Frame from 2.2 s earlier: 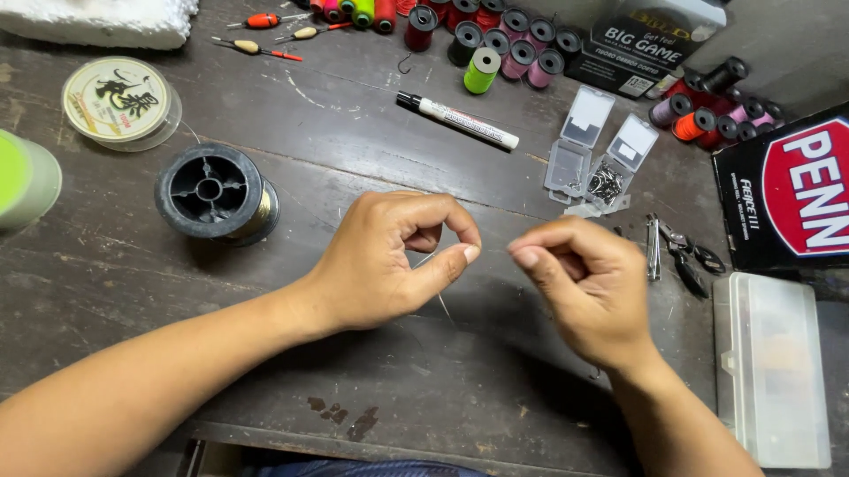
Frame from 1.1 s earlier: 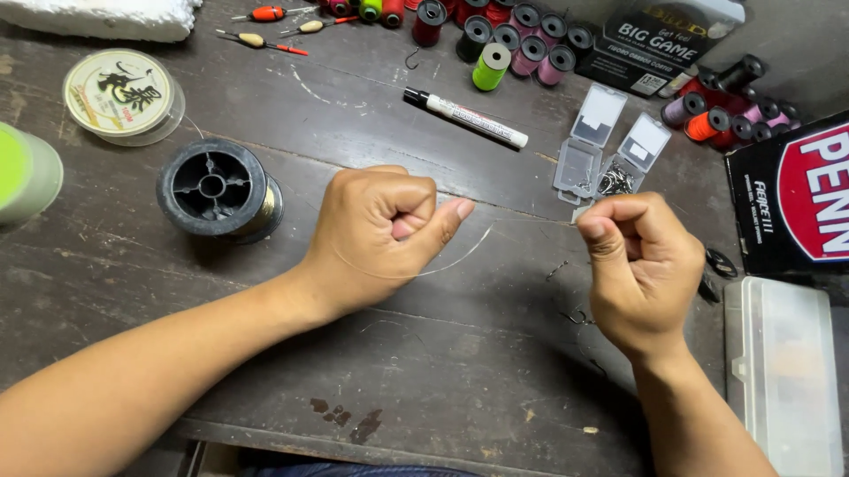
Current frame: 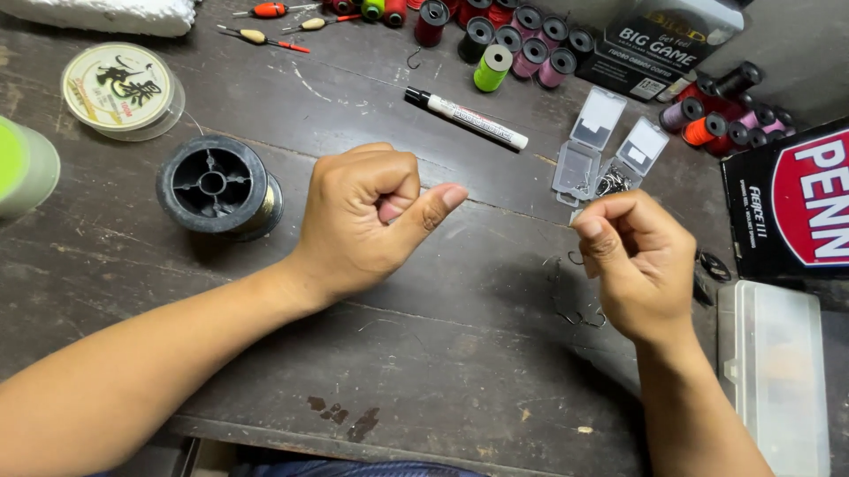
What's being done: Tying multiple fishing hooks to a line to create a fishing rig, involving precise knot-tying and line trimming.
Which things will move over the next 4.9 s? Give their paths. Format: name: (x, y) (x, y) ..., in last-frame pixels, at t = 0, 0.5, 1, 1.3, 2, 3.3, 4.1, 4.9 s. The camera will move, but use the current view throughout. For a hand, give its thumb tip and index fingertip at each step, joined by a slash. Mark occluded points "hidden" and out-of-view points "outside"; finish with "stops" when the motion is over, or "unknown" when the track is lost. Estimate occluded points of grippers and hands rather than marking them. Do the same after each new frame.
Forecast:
thin clear fishing line: (511, 216) (507, 242) (488, 260) (477, 270) hidden (512, 278) (494, 222) (483, 200)
left hand: (459, 188)/(374, 218) (477, 225)/(427, 250) (500, 285)/(462, 269) (488, 266)/(452, 256) (325, 67)/(284, 79) (484, 281)/(519, 234) (461, 231)/(470, 215) (431, 171)/(417, 187)
right hand: (587, 218)/(584, 230) (571, 237)/(568, 256) (503, 281)/(491, 215) (507, 274)/(491, 276) (683, 242)/(644, 265) (523, 286)/(509, 296) (548, 228)/(535, 212) (544, 211)/(543, 204)

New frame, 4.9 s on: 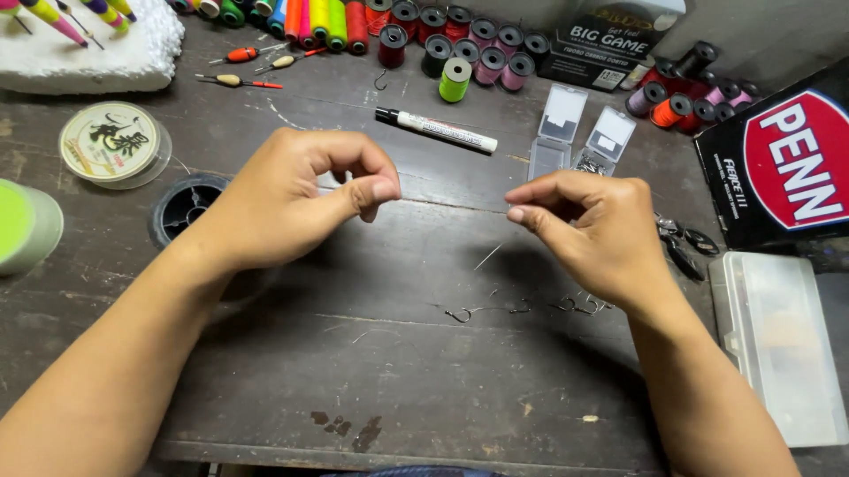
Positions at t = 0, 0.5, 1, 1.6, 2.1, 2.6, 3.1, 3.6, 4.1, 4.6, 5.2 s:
metal nail clipper: (640, 235) (640, 235) (640, 235) (640, 235) (640, 235) (640, 235) (640, 235) (649, 229) (641, 216) (564, 248) (582, 248)
thin clear fishing line: (451, 207) (475, 262) (454, 192) (456, 227) (457, 254) (448, 264) (447, 254) (454, 244) (458, 241) (474, 245) (457, 231)
left hand: (394, 186)/(385, 202) (396, 181)/(398, 202) (379, 167)/(391, 184) (385, 184)/(397, 200) (452, 246)/(472, 200) (447, 264)/(444, 260) (429, 258)/(432, 264) (444, 241)/(446, 246) (448, 241)/(450, 246) (458, 254)/(454, 257) (443, 229)/(441, 235)
right hand: (513, 210)/(512, 204) (472, 238)/(477, 233) (552, 160)/(535, 167) (396, 270)/(391, 263) (458, 250)/(465, 249) (459, 251)/(470, 254) (467, 235)/(475, 238) (614, 242)/(642, 234) (627, 229)/(638, 203) (524, 245)/(517, 217) (524, 250)/(529, 250)

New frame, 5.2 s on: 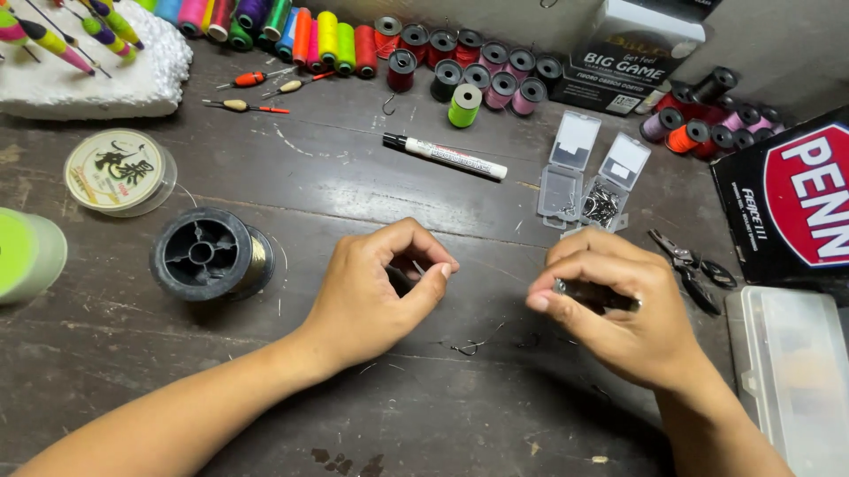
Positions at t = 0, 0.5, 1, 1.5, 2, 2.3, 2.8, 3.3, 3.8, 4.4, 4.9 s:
metal nail clipper: (590, 294) (582, 305) (577, 293) (679, 279) (602, 301) (618, 311) (658, 335) (584, 294) (527, 313) (541, 288) (528, 288)
thin clear fishing line: (462, 270) (460, 271) (471, 284) (462, 280) (465, 267) (481, 285) (484, 294) (488, 265) (490, 325) (485, 293) (484, 285)
left hand: (447, 268)/(445, 274) (444, 266)/(445, 272) (453, 289)/(453, 290) (446, 278)/(446, 283) (440, 274)/(441, 276) (456, 292)/(453, 290) (437, 269)/(439, 278) (444, 278)/(447, 290) (480, 319)/(486, 322) (478, 304)/(474, 311) (471, 294)/(471, 299)
right hand: (530, 294)/(535, 294) (537, 315)/(533, 295) (535, 312)/(531, 201) (656, 313)/(641, 220) (533, 300)/(540, 311) (513, 267)/(507, 267) (619, 395)/(611, 395) (531, 286)/(539, 237) (475, 338)/(520, 229) (550, 286)/(514, 238) (540, 306)/(551, 249)

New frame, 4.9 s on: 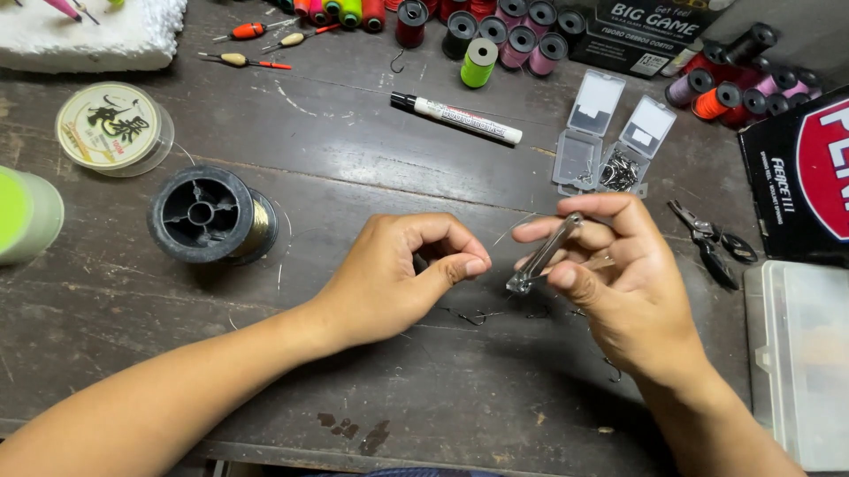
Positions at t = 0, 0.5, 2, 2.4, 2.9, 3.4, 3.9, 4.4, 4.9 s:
metal nail clipper: (544, 254) (541, 255) (657, 194) (690, 198) (670, 223) (672, 235) stops
thin clear fishing line: (496, 252) (497, 275) (469, 239) (469, 230) (467, 226) (485, 244) (536, 243) (447, 220) (451, 226)
string of tied fishing hooks: (537, 313) (537, 313) (537, 313) (537, 313) (537, 313) (537, 313) (599, 342) (652, 368) (636, 362)
left hand: (482, 261)/(482, 267) (488, 274)/(482, 277) (456, 233)/(454, 236) (458, 225)/(450, 232) (459, 224)/(451, 227) (473, 243)/(467, 240) (443, 237)/(447, 234) (433, 217)/(434, 210) (433, 221)/(429, 221)
right hand: (556, 273)/(568, 216) (564, 249)/(567, 217) (626, 196)/(665, 171) (660, 200)/(700, 176) (633, 227)/(686, 213) (464, 317)/(451, 285) (519, 316)/(526, 324) (501, 356)/(524, 368) (510, 389)/(522, 384)

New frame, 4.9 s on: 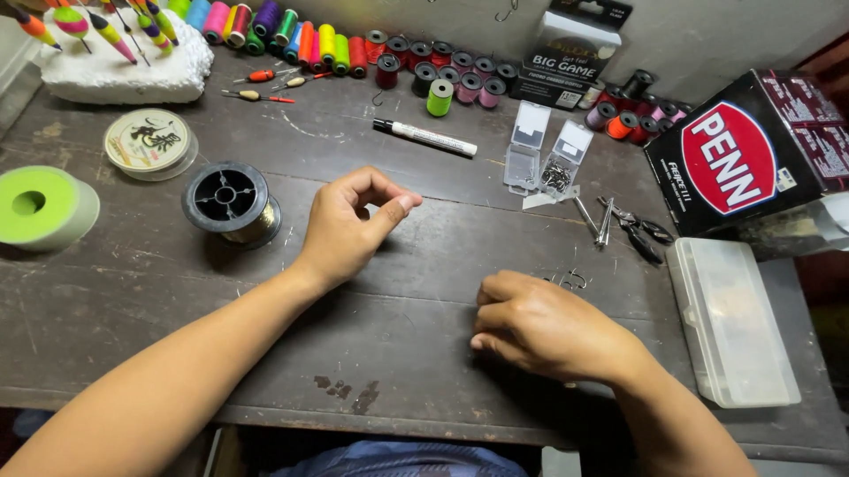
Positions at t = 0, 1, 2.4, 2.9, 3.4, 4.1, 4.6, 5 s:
thin clear fishing line: (424, 201) (426, 224) (443, 208) (438, 208) (443, 227) (451, 235) (445, 219) (438, 213)
string of tied fishing hooks: (568, 280) (558, 245) stops
single dark fishing hook: hidden hidden (553, 175) (457, 181) (455, 188) (454, 234) (448, 219) (428, 195)
left hand: (411, 197)/(408, 199) (417, 224)/(417, 219) (433, 204)/(433, 202) (430, 209)/(434, 202) (440, 228)/(434, 218) (450, 235)/(444, 232) (442, 220)/(439, 217) (426, 198)/(420, 192)
right hand: (483, 340)/(492, 337) (554, 180)/(553, 173) (577, 139)/(574, 145) (465, 182)/(465, 183) (463, 201)/(475, 202) (462, 215)/(453, 227) (538, 165)/(529, 178) (461, 230)/(454, 245)

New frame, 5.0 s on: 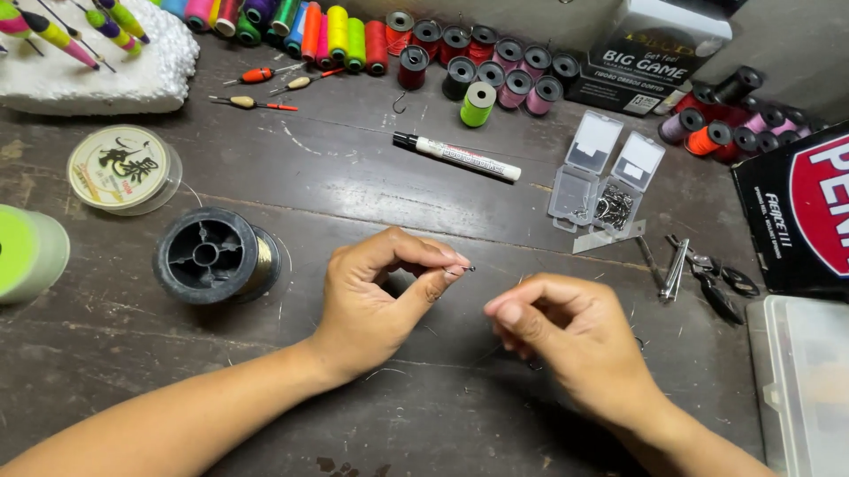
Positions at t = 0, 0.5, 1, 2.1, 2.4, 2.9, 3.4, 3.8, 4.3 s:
thin clear fishing line: (472, 286) (472, 321) (467, 319) (476, 304) (476, 305) (480, 299) (479, 305) (479, 306) (490, 285)
single dark fishing hook: (462, 270) (473, 300) (473, 287) (464, 305) (464, 302) (465, 287) (476, 303) (476, 313) (469, 296)
left hand: (458, 272)/(451, 267) (461, 295)/(464, 296) (471, 289)/(456, 280) (472, 294)/(464, 300) (472, 292)/(460, 296) (464, 280)/(455, 286) (473, 295)/(462, 309) (479, 306)/(472, 317) (476, 290)/(465, 281)
right hand: (500, 308)/(489, 318) (476, 333)/(493, 356) (472, 338)/(475, 355) (480, 317)/(462, 277) (484, 313)/(482, 319) (495, 309)/(500, 329) (486, 314)/(478, 302) (485, 308)/(480, 308) (499, 294)/(498, 287)

